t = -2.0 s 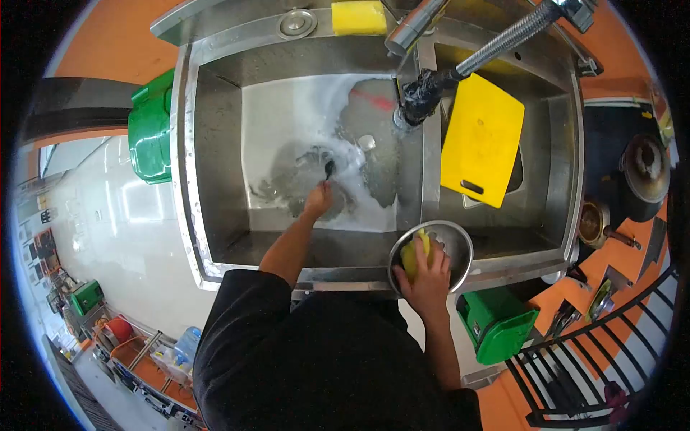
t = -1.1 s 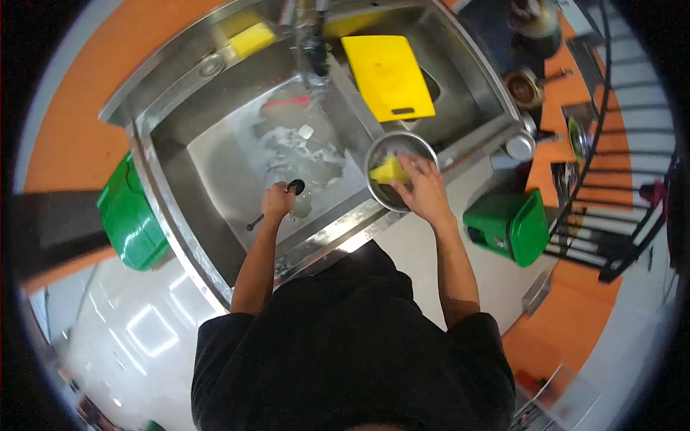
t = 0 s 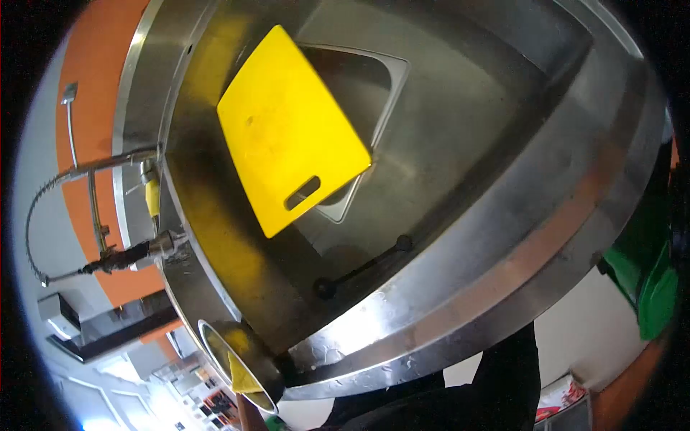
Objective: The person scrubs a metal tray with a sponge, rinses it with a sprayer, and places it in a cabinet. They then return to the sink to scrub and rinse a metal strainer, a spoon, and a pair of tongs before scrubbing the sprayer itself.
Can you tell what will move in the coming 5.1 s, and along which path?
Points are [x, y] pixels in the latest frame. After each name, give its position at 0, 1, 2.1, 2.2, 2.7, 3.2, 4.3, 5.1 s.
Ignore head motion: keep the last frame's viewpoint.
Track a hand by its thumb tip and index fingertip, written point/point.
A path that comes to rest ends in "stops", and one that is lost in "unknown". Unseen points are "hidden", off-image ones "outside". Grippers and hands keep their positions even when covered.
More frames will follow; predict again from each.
blue detergent jug: hidden outside outside outside outside [439, 384] hidden [492, 219]
small white jug cap: hidden outside hidden hidden hidden [215, 376] hidden [498, 319]
left hand: [254, 363]/[256, 356] outside [185, 376]/[187, 360] [189, 374]/[191, 358] [200, 373]/[206, 362] [202, 364]/[216, 359] unknown
right hand: [490, 194]/[505, 180] outside outside outside outside outside unknown

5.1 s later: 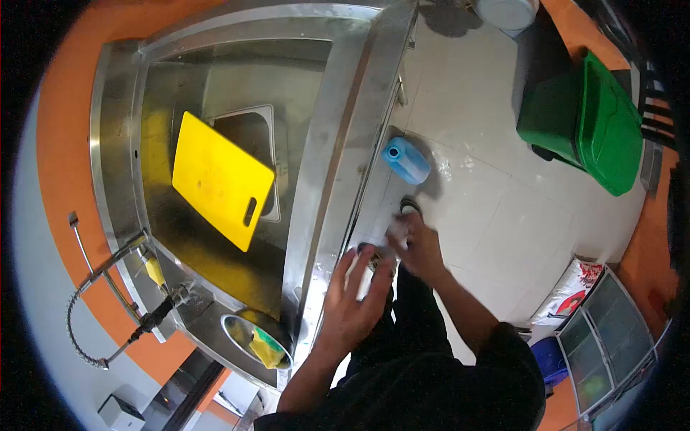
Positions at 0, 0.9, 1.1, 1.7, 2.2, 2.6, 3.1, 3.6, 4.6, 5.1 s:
black measuring spoon: [252, 300] [252, 300] [252, 300] [252, 300] [252, 300] [252, 300] hidden hidden [273, 278] [278, 316]
yellow sponge: [266, 348] [266, 348] [266, 348] [266, 348] [266, 348] [266, 348] [266, 348] [266, 348] [253, 334] [250, 339]
round steel bowl: [257, 339] [257, 339] [257, 339] [255, 337] [223, 323] [223, 324] [224, 323] [252, 327] [262, 327] [262, 327]
black faucet sprayer: [158, 314] [158, 314] [158, 314] [158, 312] [167, 356] [168, 344] [175, 349] [170, 339] [157, 317] [157, 317]
left hand: [380, 281]/[381, 255] [321, 260]/[283, 227] [316, 265]/[281, 241] [150, 312]/[156, 306] [161, 363]/[166, 353] [172, 354]/[171, 346] [177, 356]/[178, 351] [179, 348]/[180, 347] [278, 270]/[276, 267] [282, 314]/[278, 304]
right hand: [392, 236]/[399, 215] [397, 172]/[398, 162] [404, 184]/[402, 176] [272, 341]/[269, 324] [238, 329]/[231, 312] [237, 331]/[234, 317] [239, 332]/[238, 317] [261, 334]/[256, 320] [268, 347]/[248, 332] [261, 349]/[249, 336]

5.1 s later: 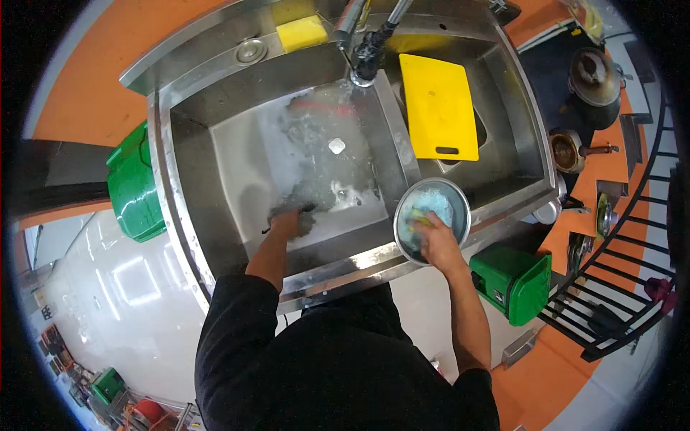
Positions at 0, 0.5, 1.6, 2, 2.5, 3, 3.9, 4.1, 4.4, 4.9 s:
black measuring spoon: [289, 218] [295, 203] [304, 210] [301, 222] [310, 251] [317, 265] [373, 275] [379, 267] [391, 245] [344, 232]
yellow sponge: [422, 220] [435, 230] [324, 198] [313, 189] [329, 194] [323, 179] [358, 157] [367, 158] [414, 163] [336, 167]
left hand: [297, 220]/[298, 207] [296, 205]/[299, 201] [312, 200]/[307, 197] [314, 203]/[316, 204] [313, 192]/[320, 194] [327, 210]/[330, 210] [358, 203]/[368, 220] [381, 200]/[382, 207] [385, 189]/[375, 177] [344, 163]/[348, 153]
right hand: [414, 236]/[414, 215] [434, 228]/[438, 212] [325, 161]/[321, 160] [316, 198]/[315, 170] [322, 181]/[314, 162] [316, 184]/[314, 167] [358, 172]/[357, 154] [376, 181]/[380, 168] [431, 154]/[419, 150] [351, 204]/[348, 187]

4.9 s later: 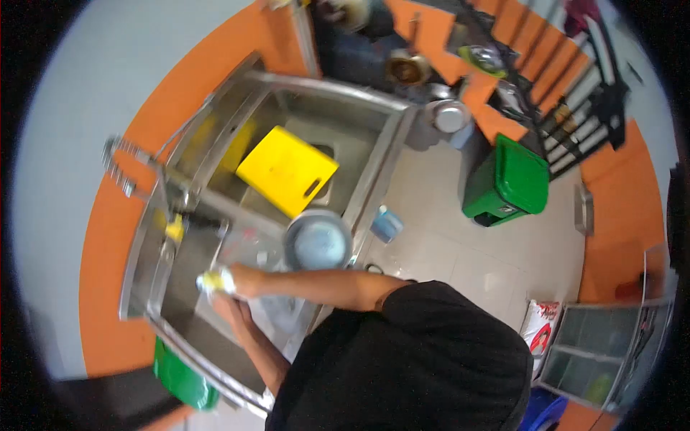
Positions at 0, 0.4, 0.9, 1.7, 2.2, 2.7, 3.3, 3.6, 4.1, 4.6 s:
black measuring spoon: [233, 303] [209, 308] [207, 308] [224, 287] [274, 399] [320, 401] [346, 404] [364, 423] [290, 417] [270, 400]
yellow sponge: [215, 281] [242, 301] [231, 308] [314, 249] stops
clear plastic container: hidden hidden hidden [462, 22] [454, 34] [426, 40] [354, 168] [357, 179] [355, 171] hidden
left hand: [213, 277]/[214, 271] [191, 306]/[192, 296] [190, 300]/[191, 295] [214, 263]/[202, 259] [235, 377]/[237, 371] [284, 393]/[298, 390] [313, 403]/[324, 402] [328, 430]/[332, 426] [255, 407]/[258, 410] [252, 399]/[253, 403]
right hand: [223, 292]/[217, 286] [228, 314]/[218, 310] [236, 315]/[224, 309] [402, 108]/[401, 105] [454, 34]/[457, 29] [433, 49]/[433, 46] [348, 156]/[350, 157] [347, 163]/[350, 166] [345, 140]/[350, 136] [296, 236]/[291, 229]

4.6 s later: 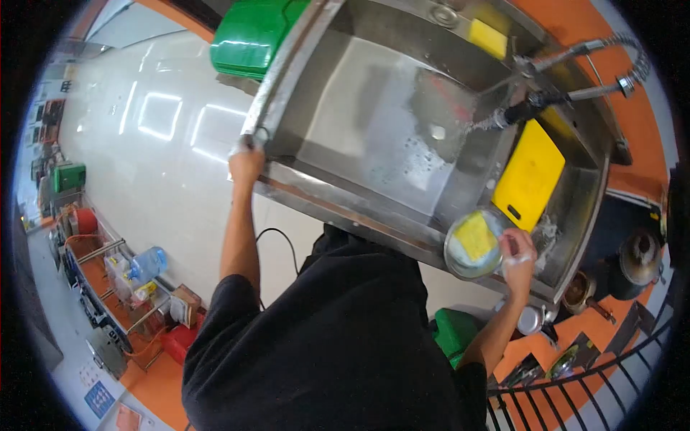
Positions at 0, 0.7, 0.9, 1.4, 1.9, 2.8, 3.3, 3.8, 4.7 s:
yellow sponge: [474, 237] [472, 227] [471, 228] [470, 235] [474, 246] [451, 133] [454, 124] [410, 109] [363, 171]
red plastic spoon: [452, 101] [452, 101] [452, 101] [452, 101] [437, 125] [423, 147] [403, 178] [388, 107] [338, 118]
left hand: [256, 141]/[248, 140] [263, 123]/[250, 108] [318, 107]/[315, 88] [428, 108]/[432, 94] [436, 123]/[434, 121] [425, 149]/[434, 150] [430, 120]/[430, 149] [396, 94]/[413, 103] [333, 100]/[349, 102]
right hand: [503, 238]/[509, 231] [474, 242]/[484, 218] [476, 241]/[485, 219] [476, 245]/[482, 227] [477, 249]/[486, 234] [452, 121]/[460, 110] [458, 112]/[464, 105] [410, 103]/[417, 98] [351, 134]/[351, 133]

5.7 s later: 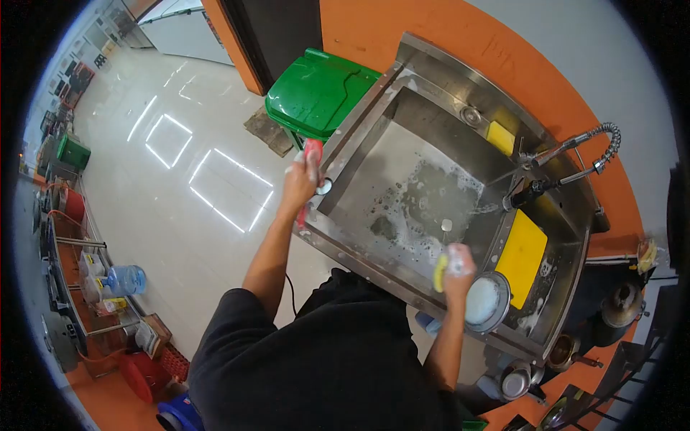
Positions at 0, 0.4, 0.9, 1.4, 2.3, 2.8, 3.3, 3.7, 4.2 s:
yellow sponge: [443, 270] [488, 299] [485, 308] [486, 297] [526, 255] [471, 183] [472, 186] [486, 192] [502, 211]
red plastic spoon: [308, 176] [312, 185] [307, 182] [297, 199] stops
slotted metal spatula: hidden hidden hidden [441, 250] [444, 218] [445, 213] [451, 206] [460, 214] [465, 225]
left hand: [317, 153]/[316, 161] [312, 173]/[304, 176] [305, 172]/[296, 171] [450, 250]/[436, 243] [437, 235]/[444, 227] [434, 227]/[438, 218] [451, 218]/[455, 219] [469, 213]/[467, 225] [472, 222]/[469, 231]
right hand: [450, 250]/[452, 245] [485, 301]/[498, 280] [519, 316]/[530, 306] [478, 304]/[482, 293] [515, 260]/[527, 252] [458, 183]/[468, 175] [473, 190]/[473, 181] [480, 198]/[485, 192] [487, 211]/[490, 198]

